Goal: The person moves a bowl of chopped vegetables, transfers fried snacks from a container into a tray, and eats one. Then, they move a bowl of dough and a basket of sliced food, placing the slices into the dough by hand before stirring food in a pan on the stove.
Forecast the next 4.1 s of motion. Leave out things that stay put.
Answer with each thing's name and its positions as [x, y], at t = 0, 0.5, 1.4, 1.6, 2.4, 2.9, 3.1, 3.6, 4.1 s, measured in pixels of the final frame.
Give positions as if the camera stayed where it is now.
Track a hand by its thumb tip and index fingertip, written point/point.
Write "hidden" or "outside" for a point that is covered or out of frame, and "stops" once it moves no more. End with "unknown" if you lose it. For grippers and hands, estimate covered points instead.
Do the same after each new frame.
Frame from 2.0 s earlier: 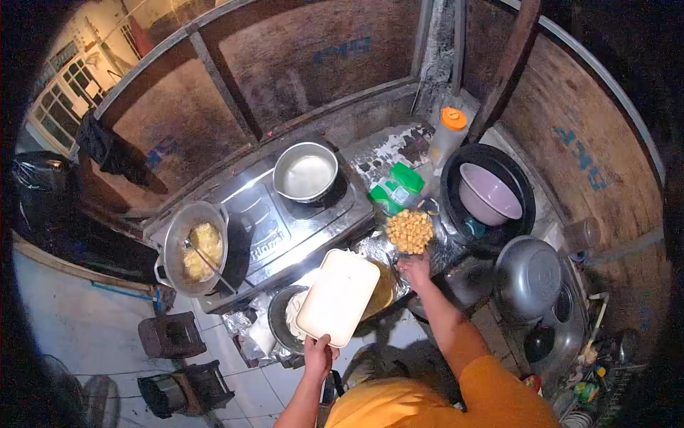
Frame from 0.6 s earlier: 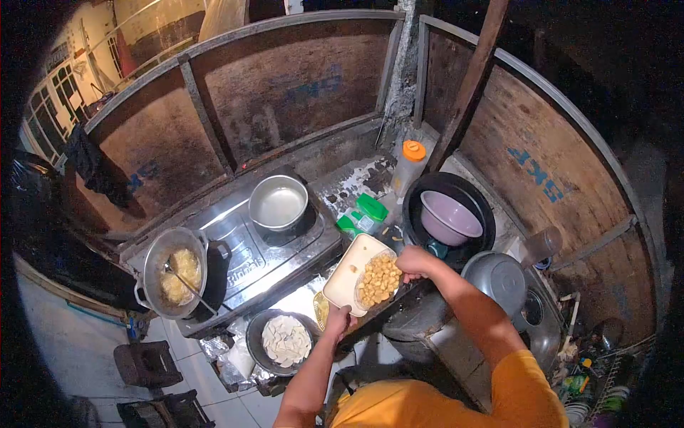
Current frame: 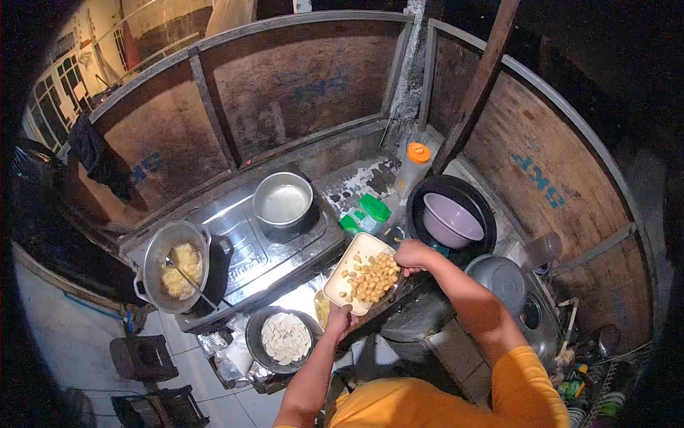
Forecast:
cream rectangular tray: [360, 274] [359, 274] [354, 268] [351, 270] [352, 273] [352, 272] [351, 273] [313, 298] [350, 325]
round metal strainer: [379, 280] [378, 276] [375, 270] [373, 270] [380, 270] [382, 268] [385, 268] [377, 259] [372, 260]
pile of golden fried snacks: [373, 278] [364, 274] [355, 268] [353, 268] [351, 272] [352, 272] [350, 272] [312, 299] [348, 324]
left hand: [352, 308]/[345, 295] [349, 307]/[344, 294] [351, 303]/[345, 289] [349, 304]/[344, 291] [348, 307]/[343, 296] [348, 308]/[344, 297] [346, 308]/[342, 297] [310, 334]/[303, 322] [332, 351]/[332, 337]
right hand: [401, 260]/[404, 269] [398, 248]/[399, 257] [377, 241]/[379, 250] [377, 239]/[382, 247] [381, 239]/[388, 245] [381, 239]/[383, 238] [389, 238]/[392, 242] [396, 266]/[399, 254] [406, 306]/[404, 302]

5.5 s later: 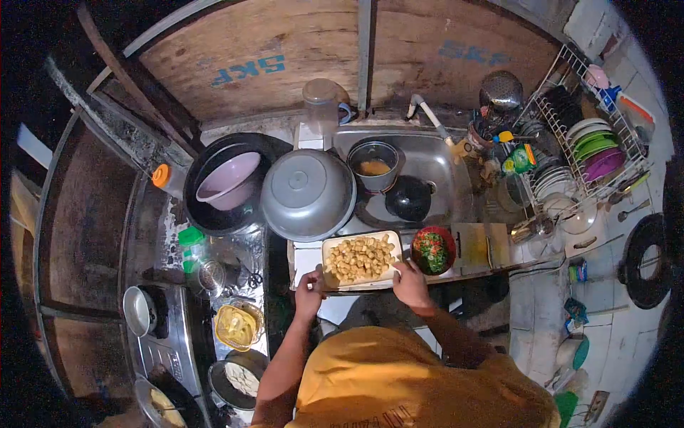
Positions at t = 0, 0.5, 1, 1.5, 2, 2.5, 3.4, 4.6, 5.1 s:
left hand: [321, 281]/[319, 276] [314, 293]/[314, 288] [316, 291]/[316, 287] [313, 294]/[312, 289] [325, 293]/[325, 289] [322, 296]/[323, 293] [325, 318]/[326, 314] [289, 370]/[289, 364] outside/[261, 425]
right hand: [397, 273]/[399, 261] [375, 260]/[375, 252] [364, 264]/[364, 263] [364, 271]/[365, 269] [409, 406]/[393, 405] [382, 271]/[381, 268] [377, 269]/[377, 267] [358, 283]/[359, 282] unknown

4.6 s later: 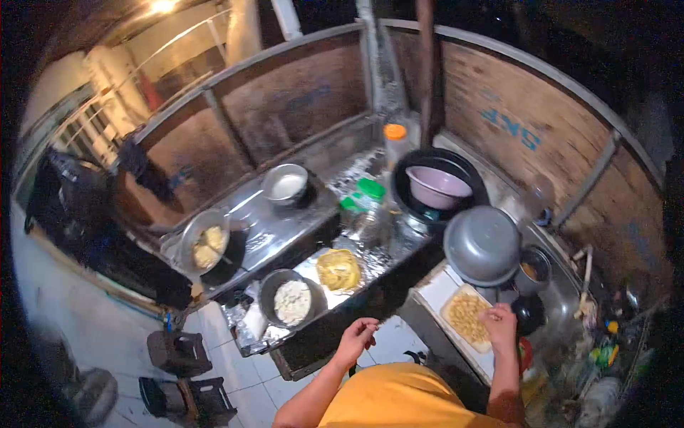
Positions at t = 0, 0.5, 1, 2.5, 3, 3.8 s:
left hand: [373, 326]/[376, 324] [279, 339]/[283, 334] [248, 356]/[251, 354] [241, 374]/[242, 373] [217, 394]/[222, 397] [71, 367]/[69, 365]
right hand: [487, 317]/[488, 317] outside [270, 323]/[272, 324] [258, 328]/[260, 327] [239, 364]/[240, 364] [235, 358]/[241, 360]

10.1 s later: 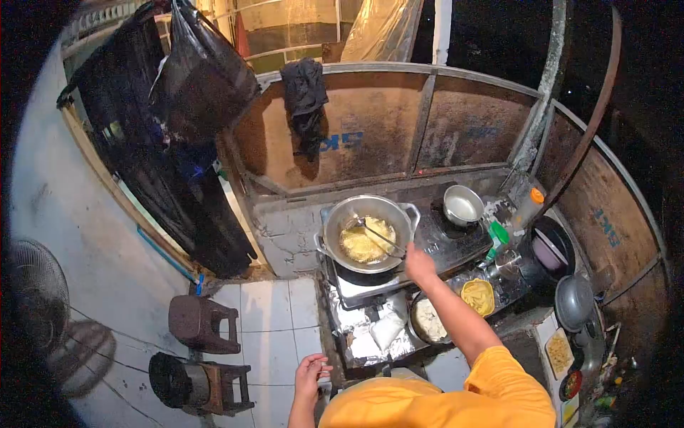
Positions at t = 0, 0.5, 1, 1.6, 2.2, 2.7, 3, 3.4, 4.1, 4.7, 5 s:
long-handled metal ladle: [378, 234] [408, 222] [405, 220] [401, 245] [403, 230] [390, 218] [389, 228] [389, 236] [387, 234] [402, 238] [401, 242]
left hand: [319, 362]/[322, 357] [311, 370]/[314, 365] stops
right hand: [411, 258]/[412, 252] [433, 246]/[436, 244] [422, 231]/[422, 229] [429, 247]/[433, 243] [423, 227]/[425, 228] [420, 232]/[421, 231] [420, 242]/[422, 240] [415, 251]/[417, 251] [417, 253]/[418, 252] [427, 256]/[428, 256] [427, 261]/[428, 260]

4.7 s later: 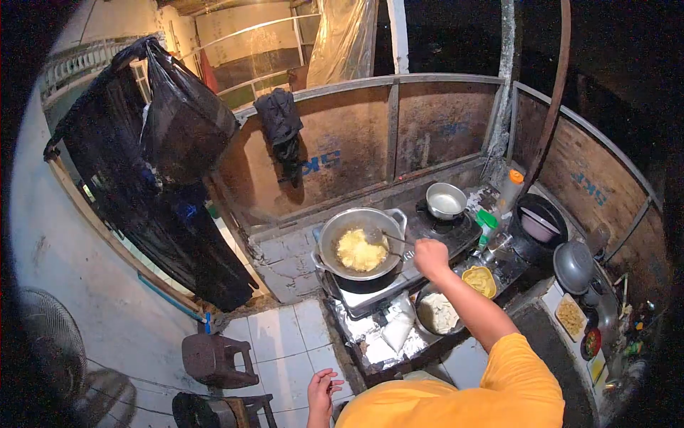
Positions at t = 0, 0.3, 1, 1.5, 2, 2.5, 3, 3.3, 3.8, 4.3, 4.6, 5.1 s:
long-handled metal ladle: [391, 238] [390, 242] [369, 240] [367, 237] [384, 246] [438, 243] [503, 250] [501, 246] [504, 251] stops
left hand: [328, 376]/[331, 371] [328, 377]/[331, 372] [329, 376]/[332, 371] [328, 379]/[331, 374] [341, 371]/[342, 365] [362, 349]/[364, 346] [388, 331]/[389, 330] [392, 330]/[393, 329] [388, 343]/[389, 341] [375, 380]/[378, 376] [380, 393]/[383, 389] [390, 392]/[393, 388]
right hand: [418, 251]/[419, 251] [419, 256]/[420, 254] [402, 254]/[403, 253] [398, 252]/[399, 252] [416, 268]/[417, 265] [453, 276]/[452, 276] [498, 272]/[496, 271] [500, 264]/[496, 265] [498, 274]/[504, 274] [469, 388]/[468, 391] [473, 412]/[475, 415] [472, 407]/[470, 403]

